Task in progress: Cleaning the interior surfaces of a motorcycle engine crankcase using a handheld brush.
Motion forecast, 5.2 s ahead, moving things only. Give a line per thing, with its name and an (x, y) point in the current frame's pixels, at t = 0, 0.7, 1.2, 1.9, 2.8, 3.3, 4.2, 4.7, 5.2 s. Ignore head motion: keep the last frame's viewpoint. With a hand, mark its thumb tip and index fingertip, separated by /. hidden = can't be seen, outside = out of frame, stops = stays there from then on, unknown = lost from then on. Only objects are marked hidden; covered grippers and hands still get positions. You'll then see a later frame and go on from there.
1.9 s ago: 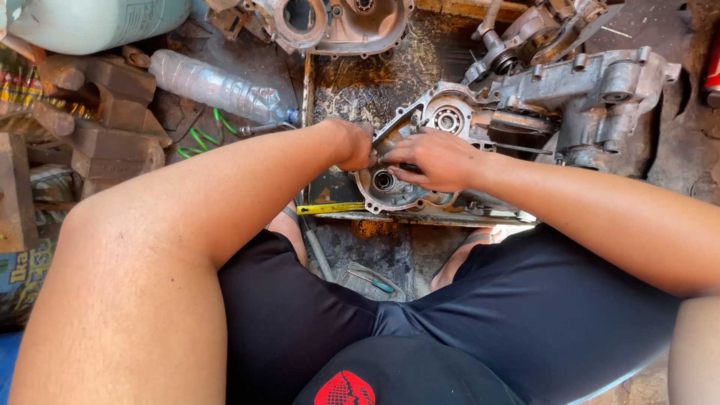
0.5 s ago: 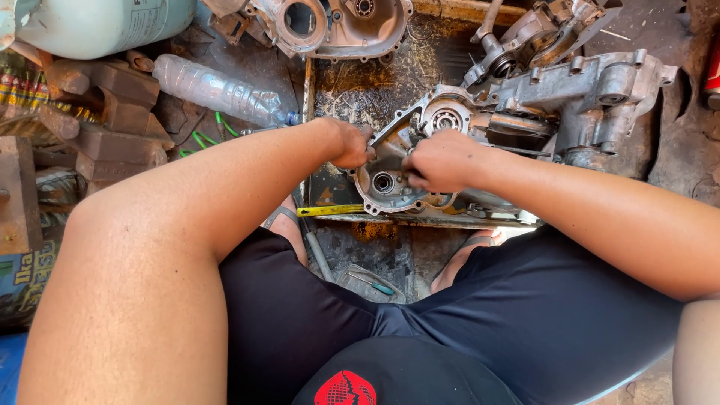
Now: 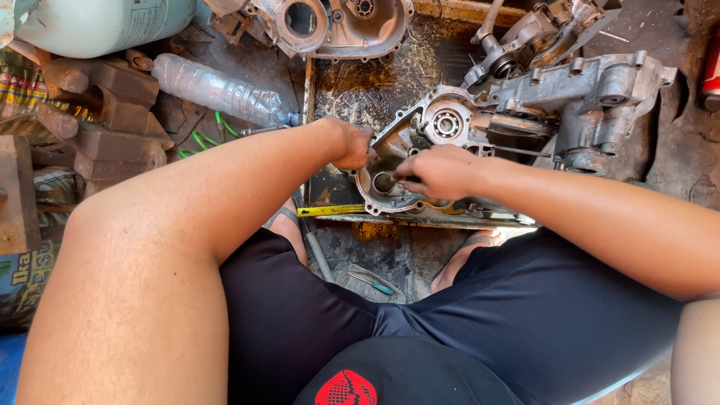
black-handled paintbrush: (397, 179) (405, 155) (408, 147) (403, 152) (413, 148) (419, 147) (402, 184) (395, 170) (397, 168)
left hand: (359, 151)/(359, 155) (374, 156)/(360, 146) (374, 155)/(359, 144) (374, 155)/(361, 143) (375, 157)/(362, 143) (374, 157)/(361, 144) stops
right hand: (405, 185)/(402, 184) (404, 167)/(405, 160) (405, 155)/(407, 158) (409, 160)/(413, 163) (414, 151)/(407, 153) (416, 151)/(430, 158) (401, 190)/(402, 188) (390, 184)/(399, 180) (394, 180)/(395, 177)

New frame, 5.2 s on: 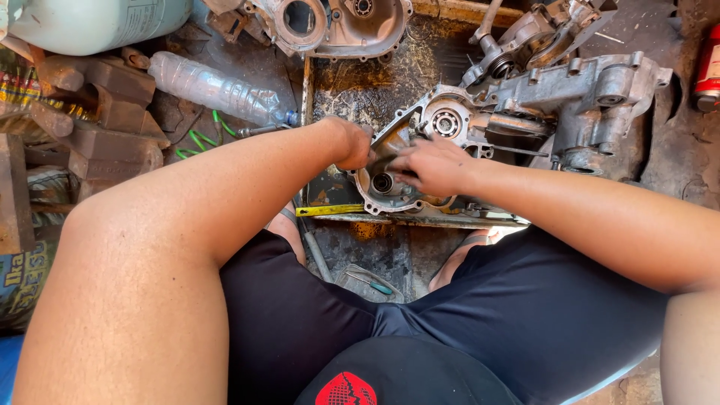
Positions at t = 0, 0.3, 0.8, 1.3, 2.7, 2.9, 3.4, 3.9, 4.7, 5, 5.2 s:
black-handled paintbrush: (397, 166) (397, 169) (398, 171) (450, 126) (595, 181) (598, 183) (583, 187) (580, 188) (489, 228) (583, 182) (588, 186)
left hand: (369, 151)/(359, 141) (373, 154)/(361, 143) (374, 152)/(362, 141) (379, 157)/(388, 118) (434, 210)/(456, 175) (433, 211)/(452, 171) (435, 212)/(449, 172) (432, 212)/(448, 173) (425, 214)/(444, 176) stops
right hand: (394, 178)/(395, 176) (404, 183)/(405, 179) (403, 185)/(407, 179) (436, 138)/(436, 139) (590, 174)/(579, 182) (596, 189)/(587, 186) (581, 190)/(569, 182) (587, 188)/(571, 180) (484, 239)/(480, 231) (585, 181)/(579, 180) (590, 182)/(584, 181)

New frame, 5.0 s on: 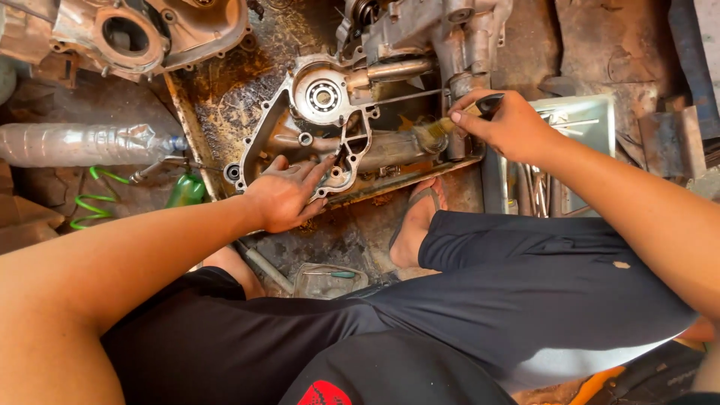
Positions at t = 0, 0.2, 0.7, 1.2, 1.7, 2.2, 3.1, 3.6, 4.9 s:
black-handled paintbrush: (458, 119) (468, 120) (482, 117) (482, 113) (464, 119) (463, 126) (457, 122) (461, 125) (472, 117)
right hand: (458, 118)/(455, 118) (468, 116)/(464, 115) (482, 122)/(487, 119) (474, 115)/(472, 111) (465, 120)/(465, 117) (458, 127)/(455, 131) (451, 123)/(451, 123) (449, 126)/(447, 129) (473, 124)/(477, 122)

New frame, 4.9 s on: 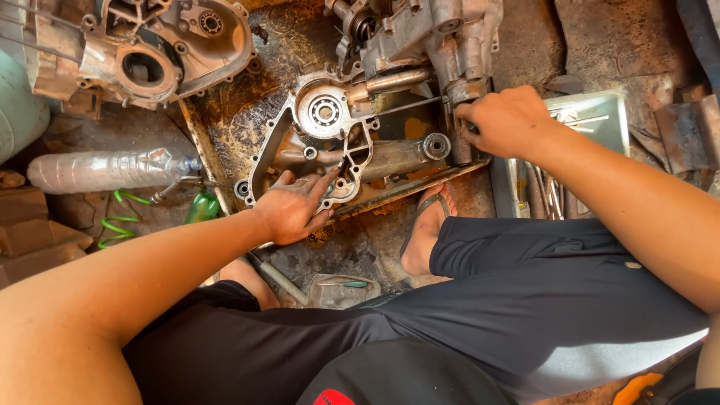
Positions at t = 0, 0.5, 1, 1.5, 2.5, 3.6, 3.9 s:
black-handled paintbrush: (467, 124) (465, 126) (453, 133) (453, 134) (450, 131) (455, 125) (463, 122)
left hand: (331, 215)/(334, 171) (331, 213)/(333, 172) (331, 214)/(334, 172) (332, 213)/(334, 171) (331, 213)/(333, 170) (341, 209)/(370, 167) (345, 208)/(376, 176)
right hand: (467, 130)/(472, 128) (463, 138)/(453, 123) (453, 147)/(451, 141) (448, 137)/(447, 132) (446, 136)/(442, 140) (452, 137)/(448, 138) (458, 131)/(460, 124)

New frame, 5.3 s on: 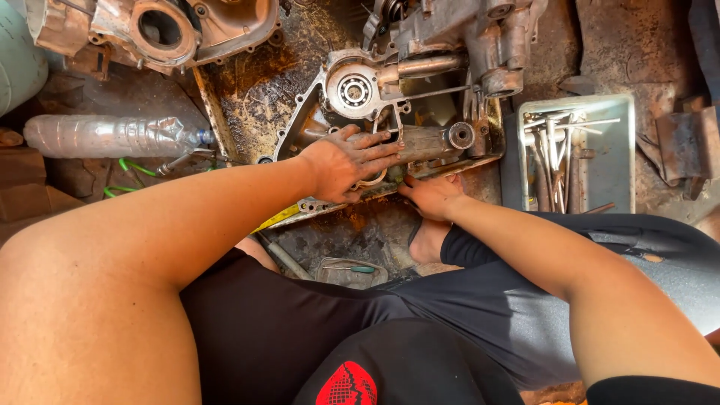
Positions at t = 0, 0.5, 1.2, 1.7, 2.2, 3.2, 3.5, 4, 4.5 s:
black-handled paintbrush: (406, 185) (441, 181) (503, 97) (495, 113) (488, 119) (478, 117) stops
right hand: (407, 201)/(400, 191) (443, 194)/(440, 188) (495, 107)/(500, 104) (495, 111)/(490, 107) (492, 120)/(486, 114) (475, 122)/(472, 125) (474, 126)/(471, 129) (476, 122)/(475, 122) (474, 123)/(472, 122)

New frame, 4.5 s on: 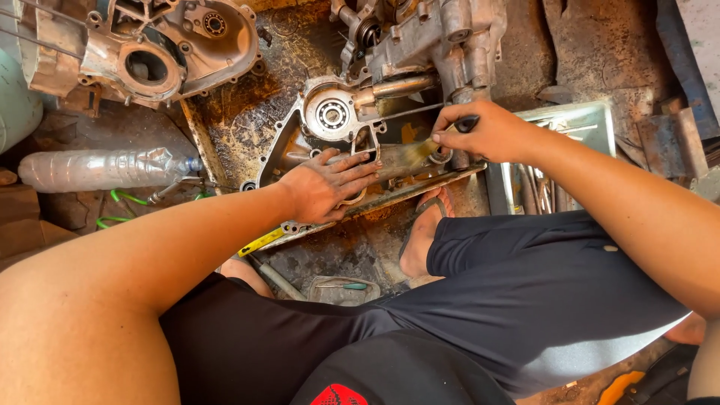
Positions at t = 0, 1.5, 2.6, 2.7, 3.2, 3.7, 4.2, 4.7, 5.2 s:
black-handled paintbrush: (444, 136) (439, 140) (346, 104) (351, 107) (401, 142) (411, 130) (431, 129) (411, 143) (410, 154)
left hand: (344, 209)/(376, 177) (343, 210)/(376, 178) (297, 211)/(291, 157) (281, 188)/(267, 141) (278, 182)/(264, 132) (287, 193)/(266, 149) stops
right hand: (439, 144)/(437, 142) (435, 149)/(435, 148) (345, 120)/(338, 120) (345, 115)/(345, 119) (407, 140)/(399, 142) (413, 129)/(407, 131) (430, 135)/(428, 135) (408, 147)/(398, 149) (412, 162)/(407, 156)

